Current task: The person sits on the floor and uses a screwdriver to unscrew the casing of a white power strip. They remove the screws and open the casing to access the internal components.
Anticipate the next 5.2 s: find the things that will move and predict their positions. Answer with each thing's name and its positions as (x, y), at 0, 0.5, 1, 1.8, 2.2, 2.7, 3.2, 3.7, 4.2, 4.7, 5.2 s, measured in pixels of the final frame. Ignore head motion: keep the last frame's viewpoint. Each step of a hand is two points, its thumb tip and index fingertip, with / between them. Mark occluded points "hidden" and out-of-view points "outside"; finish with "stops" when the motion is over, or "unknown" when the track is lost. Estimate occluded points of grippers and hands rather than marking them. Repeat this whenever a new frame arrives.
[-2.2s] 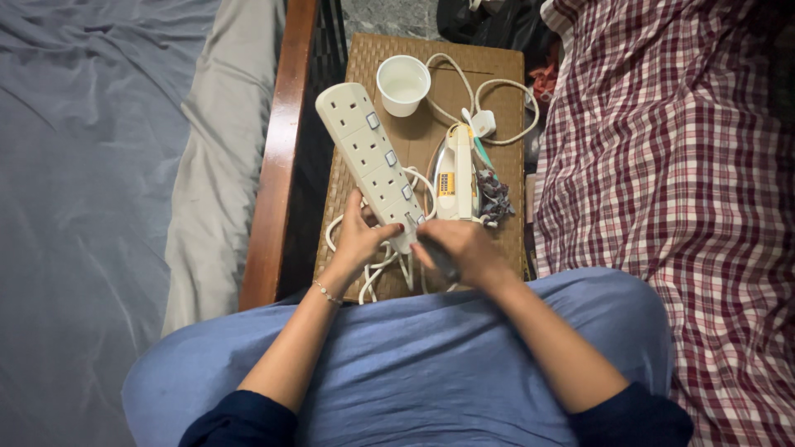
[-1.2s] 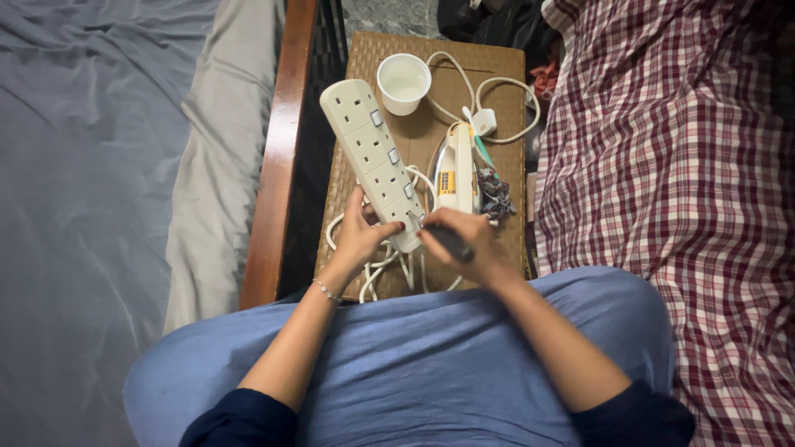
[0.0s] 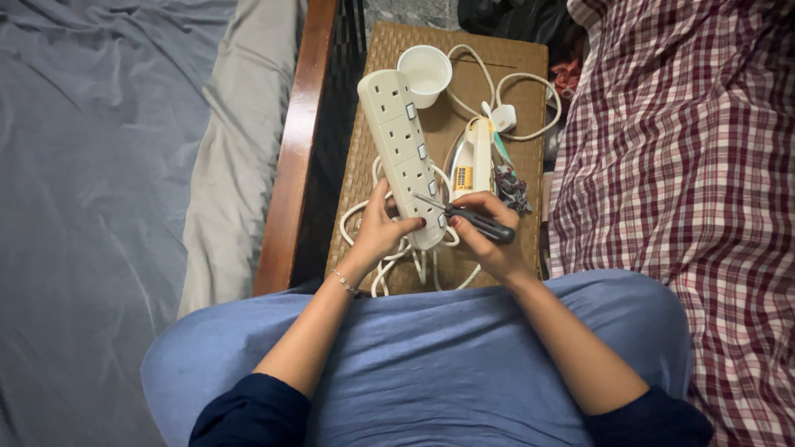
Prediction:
white power strip: (402, 158) (412, 162) (423, 171) (423, 175) (420, 172) (399, 157) (401, 159) (396, 165) (399, 165) (399, 163) (386, 171)
black-handled screwdriver: (470, 220) (475, 213) (475, 217) (469, 227) (474, 219) (464, 212) (459, 207) (459, 212) (460, 212) (454, 219) (450, 224)
left hand: (422, 223)/(405, 174) (424, 230)/(410, 180) (427, 234)/(416, 184) (428, 237)/(419, 187) (427, 234)/(416, 184) (413, 220)/(401, 179) (411, 221)/(403, 178) (408, 223)/(399, 183) (413, 225)/(402, 184) (408, 217)/(399, 176) (391, 195)/(388, 182)
right hand: (456, 220)/(457, 206) (462, 219)/(460, 205) (454, 217)/(457, 206) (444, 225)/(453, 215) (456, 225)/(461, 213) (437, 216)/(450, 202) (432, 226)/(443, 202) (434, 229)/(446, 208) (435, 229)/(448, 207) (428, 228)/(442, 211) (422, 236)/(437, 221)

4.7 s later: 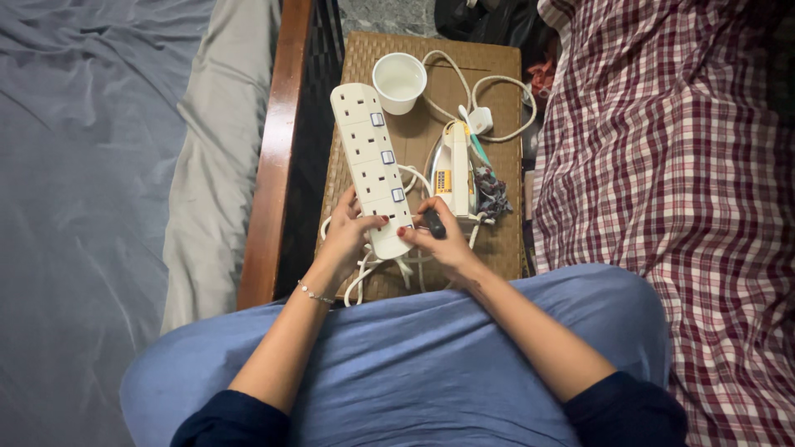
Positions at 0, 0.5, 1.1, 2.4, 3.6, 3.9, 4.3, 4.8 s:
white power strip: (371, 169) (358, 179) (359, 181) (394, 192) (396, 187) (412, 195) (415, 198) (418, 198)
black-handled screwdriver: (431, 222) (426, 227) (428, 223) (439, 217) (427, 219) (446, 203) stops
left hand: (384, 224)/(373, 182) (365, 202)/(362, 189) (370, 192)/(361, 191) (402, 216)/(382, 197) (392, 203)/(386, 195) (411, 215)/(399, 205) (416, 222)/(401, 205) (419, 223)/(399, 207)
right hand: (406, 233)/(418, 214) (400, 242)/(414, 225) (406, 230)/(415, 219) (410, 226)/(427, 208) (406, 223)/(402, 211) (430, 200)/(422, 193) (431, 200)/(428, 193) (430, 202)/(437, 201)

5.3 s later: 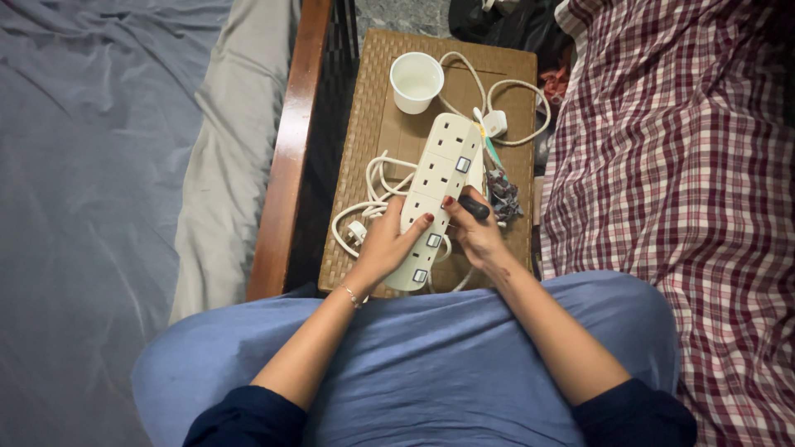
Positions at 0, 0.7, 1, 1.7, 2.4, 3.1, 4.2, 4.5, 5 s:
white power strip: (434, 200) (428, 208) (430, 212) (423, 202) (427, 200) (407, 191) (414, 197) stops
black-handled screwdriver: (468, 204) (464, 211) (480, 200) (471, 203) (496, 196) (548, 182) (512, 190) (520, 180) (510, 193)
left hand: (427, 218)/(415, 207) (444, 243)/(406, 193) (437, 248)/(410, 190) (410, 245)/(402, 181) (408, 237)/(410, 178) (398, 232)/(382, 171) (392, 219)/(400, 176) (390, 220)/(402, 178) (393, 223)/(405, 181)
right hand: (449, 202)/(448, 197) (446, 208)/(446, 204) (463, 190)/(460, 186) (473, 188)/(463, 187) (477, 188)/(468, 188) (557, 165)/(541, 163) (502, 179)/(511, 186) (517, 165)/(520, 172) (491, 179)/(498, 178)

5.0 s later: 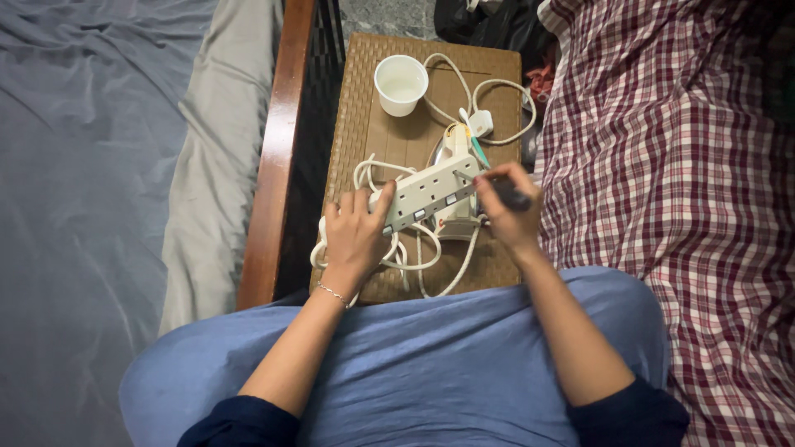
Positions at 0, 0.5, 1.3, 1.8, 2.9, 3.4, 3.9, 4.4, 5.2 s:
black-handled screwdriver: (497, 190) (484, 193) (500, 188) (494, 181) (518, 178) (527, 173) (517, 173) (530, 176) (504, 177)
right hand: (477, 177)/(484, 176) (467, 193)/(474, 183) (474, 180)/(487, 180) (478, 183)/(485, 170) (496, 171)/(503, 168) (499, 166)/(511, 167) (493, 170)/(504, 166) (513, 171)/(521, 165) (482, 177)/(487, 170)

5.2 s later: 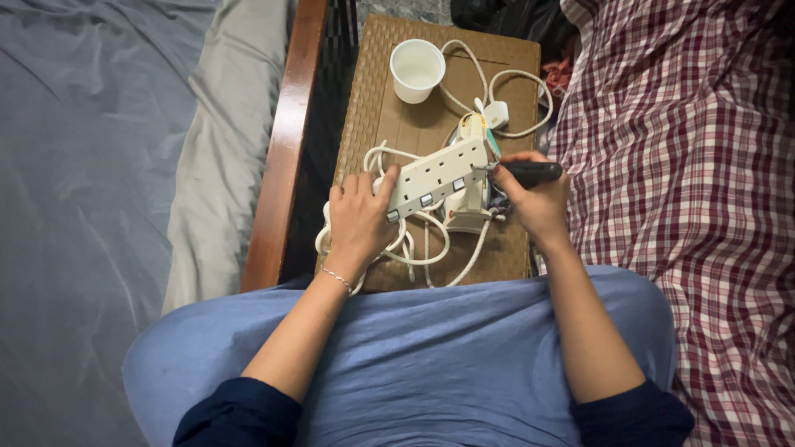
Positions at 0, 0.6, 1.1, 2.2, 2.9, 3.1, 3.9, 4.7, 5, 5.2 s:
white power strip: (409, 187) (411, 187) (409, 186) (400, 174) (452, 185) (447, 193) (416, 152) (457, 186) (397, 139) (345, 126)
black-handled screwdriver: (520, 170) (529, 161) (511, 175) (535, 176) (502, 195) (497, 195) (507, 182) (508, 186) (526, 173) (502, 190)
left hand: (394, 215)/(397, 168) (397, 214)/(400, 168) (392, 213)/(398, 168) (397, 218)/(372, 156) (428, 229)/(422, 188) (425, 207)/(444, 211) (424, 217)/(377, 154) (448, 259)/(447, 210) (420, 212)/(404, 173) (388, 190)/(361, 156)
right hand: (498, 170)/(503, 162) (505, 157)/(510, 153) (487, 171)/(494, 167) (520, 164)/(521, 158) (474, 189)/(493, 179) (472, 195)/(486, 182) (490, 177)/(494, 166) (480, 180)/(498, 174) (540, 157)/(522, 150) (487, 194)/(487, 178)

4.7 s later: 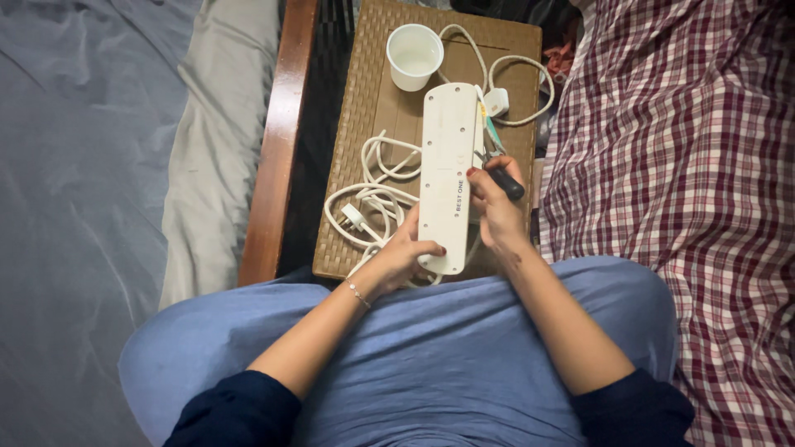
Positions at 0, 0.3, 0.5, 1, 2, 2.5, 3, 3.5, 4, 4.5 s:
white power strip: (448, 178) (386, 131) (332, 118) (337, 123) (348, 122) (346, 123) (346, 126) stops
black-handled screwdriver: (499, 176) (518, 163) (493, 180) (452, 211) (454, 198) (449, 207) (451, 199) (442, 208) (451, 208) (463, 195)
left hand: (441, 252)/(439, 202) (410, 205)/(394, 165) (378, 183)/(349, 148) (381, 188)/(350, 151) (386, 191)/(358, 154) stops
right hand: (471, 171)/(489, 165) (532, 146)/(513, 139) (478, 185)/(478, 169) (440, 212)/(445, 201) (443, 210)/(437, 197) (427, 213)/(432, 198) (432, 207)/(437, 194) (427, 218)/(430, 198) (441, 219)/(433, 205) (441, 194)/(456, 202)

